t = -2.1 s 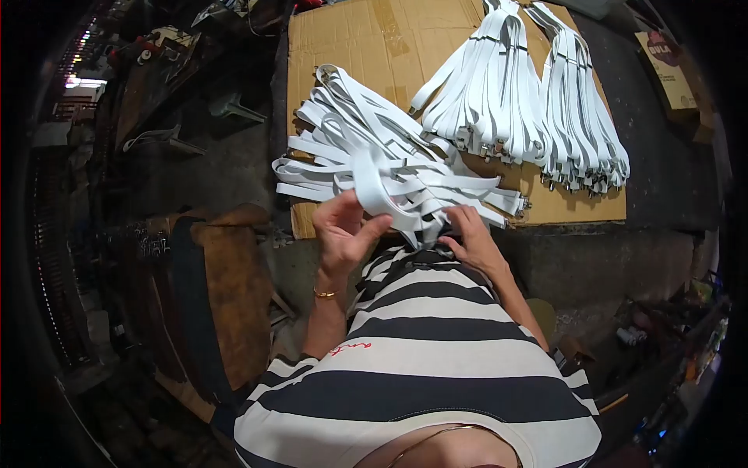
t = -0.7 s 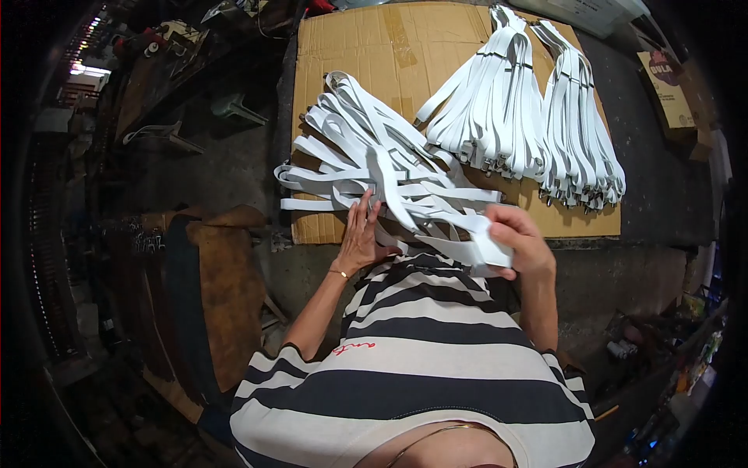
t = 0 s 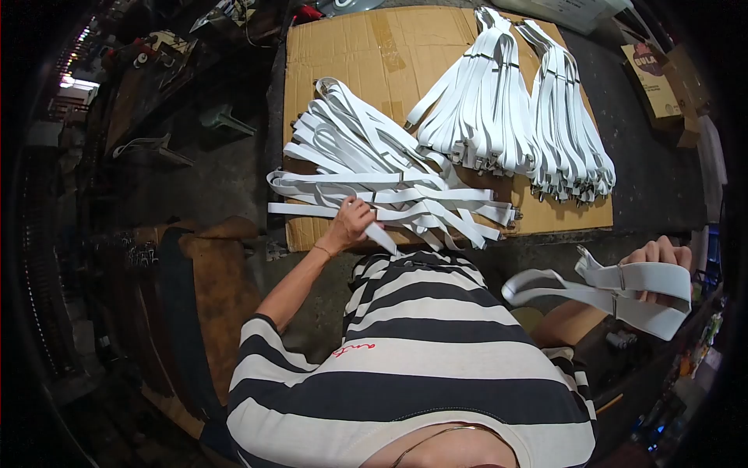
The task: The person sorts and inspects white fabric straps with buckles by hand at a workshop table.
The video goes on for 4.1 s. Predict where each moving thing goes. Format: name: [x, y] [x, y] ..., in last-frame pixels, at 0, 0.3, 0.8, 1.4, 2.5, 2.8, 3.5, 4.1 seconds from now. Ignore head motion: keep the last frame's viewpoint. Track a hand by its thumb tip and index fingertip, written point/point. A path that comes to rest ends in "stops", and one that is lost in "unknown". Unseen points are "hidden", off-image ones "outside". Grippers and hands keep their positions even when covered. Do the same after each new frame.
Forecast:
white Y-shaped suspender strap: [625, 290] [601, 278] [607, 289] [611, 253] [599, 279] [583, 297] [542, 349] [578, 348]
white suspender strap: [379, 234] [372, 190] [377, 176] [376, 185] [383, 199] [376, 221] [390, 163] [434, 194]
left hand: [370, 228]/[372, 219] [362, 168]/[361, 167] [373, 169]/[367, 147] [389, 234]/[381, 239] [403, 243]/[397, 234] [374, 201]/[377, 205] [365, 134]/[366, 136] [362, 220]/[359, 227]
right hand: [682, 304]/[675, 292] [662, 278]/[651, 268] [654, 297]/[646, 289] [646, 266]/[639, 279] [634, 302]/[624, 283] [612, 334]/[611, 310] [569, 390]/[576, 371] [605, 379]/[606, 365]

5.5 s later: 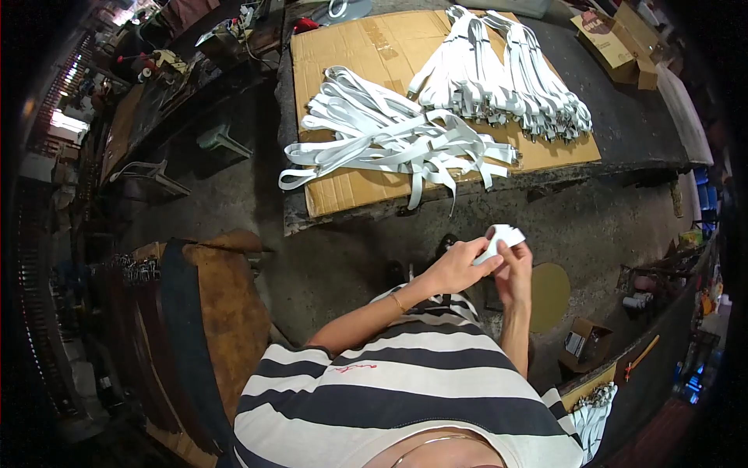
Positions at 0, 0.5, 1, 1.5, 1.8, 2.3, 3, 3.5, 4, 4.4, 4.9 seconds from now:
white Y-shaped suspender strap: [500, 240] [448, 258] [443, 275] [440, 302] [445, 303] [495, 305] [553, 346] [550, 357] [517, 412] [502, 449] [519, 387]
left hand: [502, 258]/[492, 248] [448, 280]/[445, 281] [430, 282]/[435, 289] [416, 307]/[422, 319] [403, 318]/[406, 326] [467, 322]/[467, 331] [543, 369]/[532, 372] [550, 393]/[537, 396] [540, 437]/[541, 429] [536, 455]/[547, 441] [565, 411]/[563, 403]
right hand: [504, 241]/[500, 233] [482, 243]/[473, 240] [487, 248]/[481, 242] [513, 262]/[501, 257] [543, 261]/[536, 257] [594, 267]/[586, 263] [620, 301]/[616, 298] [642, 299]/[640, 298] [676, 335]/[676, 337] [685, 363]/[686, 363] [669, 347]/[669, 344]

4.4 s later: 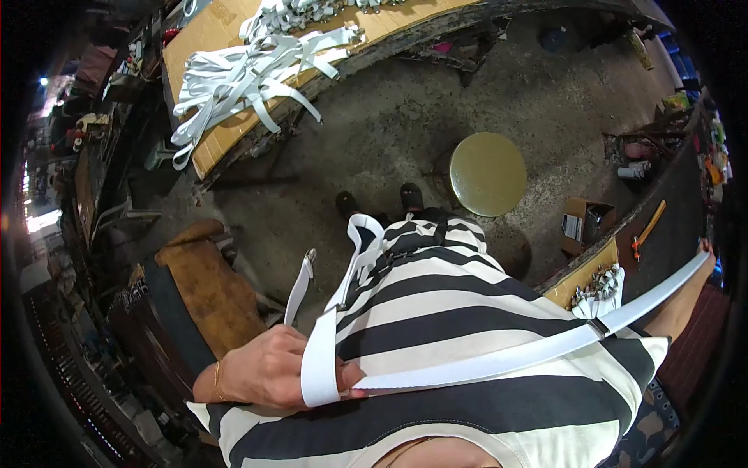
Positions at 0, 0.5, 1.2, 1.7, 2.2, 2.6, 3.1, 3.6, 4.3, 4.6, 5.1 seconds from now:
white Y-shaped suspender strap: [450, 373] [458, 286] [452, 207] [465, 238] [437, 319] [440, 374] [456, 233] [421, 217] [394, 201] [399, 202] [426, 174]
left hand: [352, 391]/[359, 369] [416, 315]/[417, 299] [425, 217]/[418, 231] [406, 265]/[397, 274] [374, 343]/[378, 326] [350, 382]/[362, 367] [417, 255]/[406, 255] [412, 199]/[400, 210] [410, 223]/[401, 217] [404, 234]/[395, 229] [406, 207]/[390, 226]
right hand: [707, 234]/[708, 234] [680, 212]/[680, 209] [539, 177]/[531, 173] [613, 171]/[606, 165] [692, 192]/[689, 184] [720, 229]/[719, 223] [561, 189]/[551, 189] [494, 204]/[481, 209] [392, 183]/[397, 209] [400, 175]/[390, 182] [448, 133]/[439, 132]

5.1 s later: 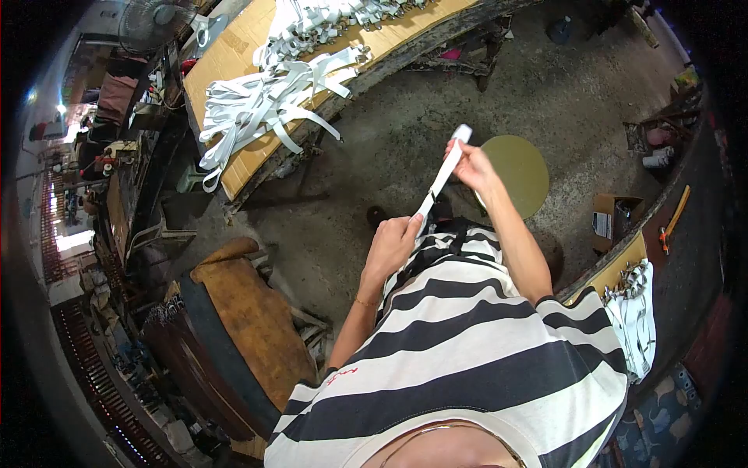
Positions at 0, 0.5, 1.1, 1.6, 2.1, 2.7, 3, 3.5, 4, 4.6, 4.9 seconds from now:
white Y-shaped suspender strap: [439, 183] [464, 193] [471, 188] [468, 189] [498, 218] [596, 287] [566, 297] [595, 314] [501, 187] [317, 160] [307, 199]
left hand: [419, 216]/[406, 236] [416, 244]/[406, 258] [419, 230]/[407, 243] [414, 229]/[401, 242] [438, 274]/[417, 280] [360, 408]/[328, 389] [356, 412]/[323, 388] [359, 428]/[322, 404] [386, 270]/[361, 267] [359, 232]/[394, 203] [339, 251]/[372, 232]
right hand: [461, 140]/[451, 140] [527, 111]/[519, 110] [544, 124]/[537, 120] [540, 123]/[533, 124] [600, 110]/[605, 110] unknown

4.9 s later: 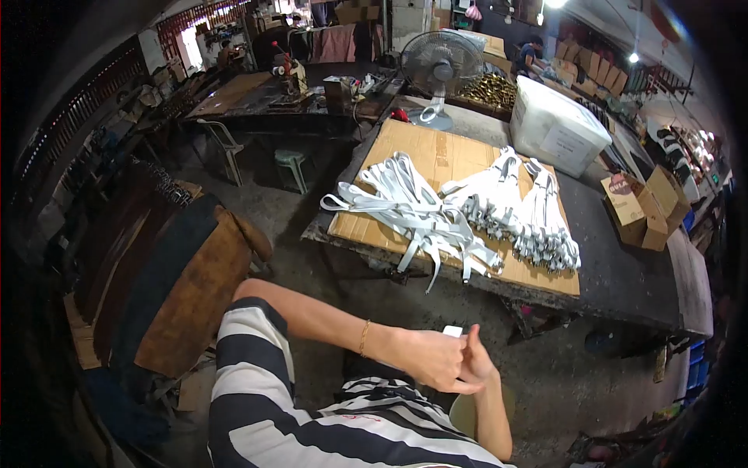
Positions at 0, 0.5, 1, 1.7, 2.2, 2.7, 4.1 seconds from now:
white Y-shaped suspender strap: [453, 333] [436, 252] [433, 148] [421, 109] [453, 87] [443, 62] [392, 72]
left hand: [446, 376]/[480, 384] [405, 236]/[412, 208] [398, 228]/[417, 214] [439, 196]/[450, 185] [449, 152]/[463, 137] [447, 111]/[449, 109] [410, 127]/[412, 130]
right hand: [469, 325]/[442, 342] [460, 213]/[443, 218] [471, 58]/[455, 61] [439, 3]/[432, 10] [471, 15]/[469, 19] outside outside/[405, 0]

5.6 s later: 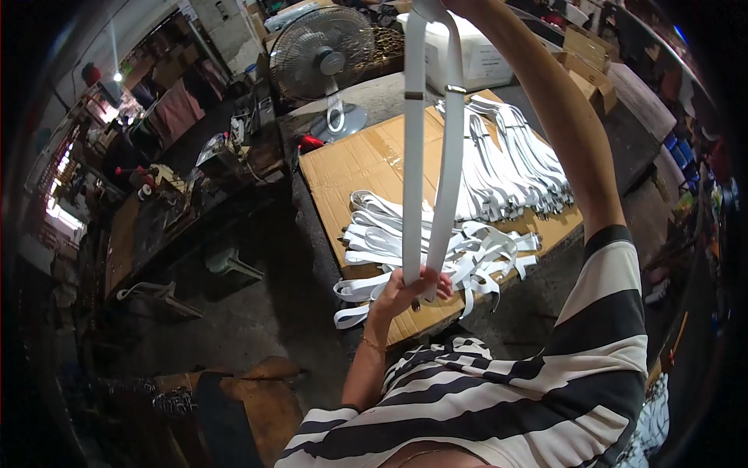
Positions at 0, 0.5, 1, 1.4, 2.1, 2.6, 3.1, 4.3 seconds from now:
white Y-shaped suspender strap: [430, 146] [408, 144] [403, 147] [403, 156] [396, 145] [397, 152] [402, 156] [399, 158]
tangled pile of white straps: [421, 252] [421, 252] [421, 252] [421, 252] [421, 252] [421, 278] stops
left hand: [427, 282]/[439, 274] [414, 236]/[420, 242] [404, 189]/[410, 197] [395, 190]/[401, 196] [392, 178]/[401, 181] [394, 188]/[403, 193] [396, 198]/[401, 201] [369, 207]/[359, 197]
right hand: outside [405, 63]/[403, 66] [405, 97]/[404, 98] [410, 112]/[414, 114] [401, 201]/[399, 198] [380, 249]/[382, 244] [402, 205]/[401, 212] [411, 212]/[416, 210]

